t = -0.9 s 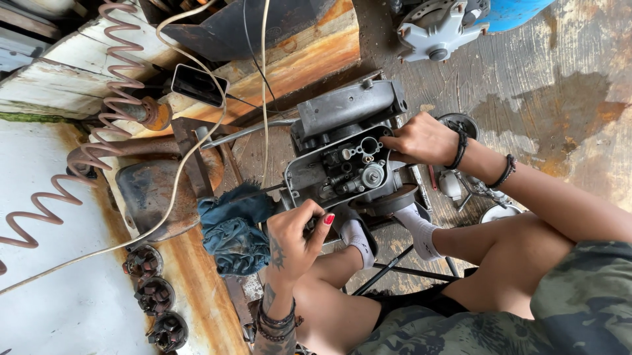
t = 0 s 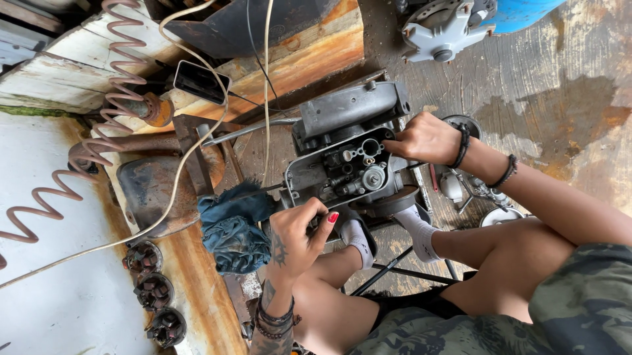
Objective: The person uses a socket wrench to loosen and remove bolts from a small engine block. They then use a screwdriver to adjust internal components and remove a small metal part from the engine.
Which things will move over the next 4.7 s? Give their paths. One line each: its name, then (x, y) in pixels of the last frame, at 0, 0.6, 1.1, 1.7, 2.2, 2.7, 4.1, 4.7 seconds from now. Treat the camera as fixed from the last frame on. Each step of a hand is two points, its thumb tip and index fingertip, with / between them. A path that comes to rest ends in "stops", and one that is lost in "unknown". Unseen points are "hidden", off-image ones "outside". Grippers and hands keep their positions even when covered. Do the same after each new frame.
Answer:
black-handled screwdriver: (315, 221) (320, 223) (317, 221) (315, 220) (312, 218) (310, 219) (293, 257) (301, 251)
left hand: (335, 210)/(324, 225) (339, 217)/(326, 227) (337, 210)/(325, 225) (334, 209)/(322, 222) (331, 207)/(320, 221) (331, 208)/(319, 220) (308, 252)/(300, 257) (321, 251)/(309, 251)
right hand: (392, 145)/(398, 147) (388, 140)/(394, 145) (395, 145)/(386, 140) (393, 150)/(385, 137) (391, 147)/(391, 143) (381, 145)/(383, 144) (390, 143)/(390, 154) (387, 137)/(388, 144)

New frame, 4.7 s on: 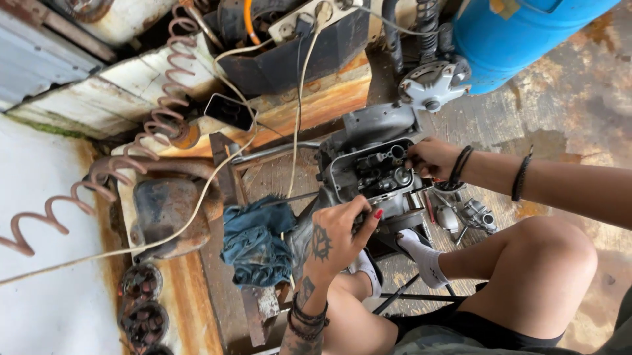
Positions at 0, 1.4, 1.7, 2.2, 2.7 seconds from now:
black-handled screwdriver: (360, 218) (349, 198) (371, 198) (423, 199) (463, 189)
small metal part: hidden (388, 152) (432, 183) (449, 203) (481, 193)
left hand: (381, 214)/(366, 220) (366, 183)/(360, 203) (368, 186)/(380, 201) (435, 192)/(433, 182) (473, 177)/(474, 162)
right hand: (405, 153)/(406, 159) (392, 147)/(389, 145) (413, 186)/(412, 181) (444, 209)/(451, 198) (489, 198)/(482, 187)

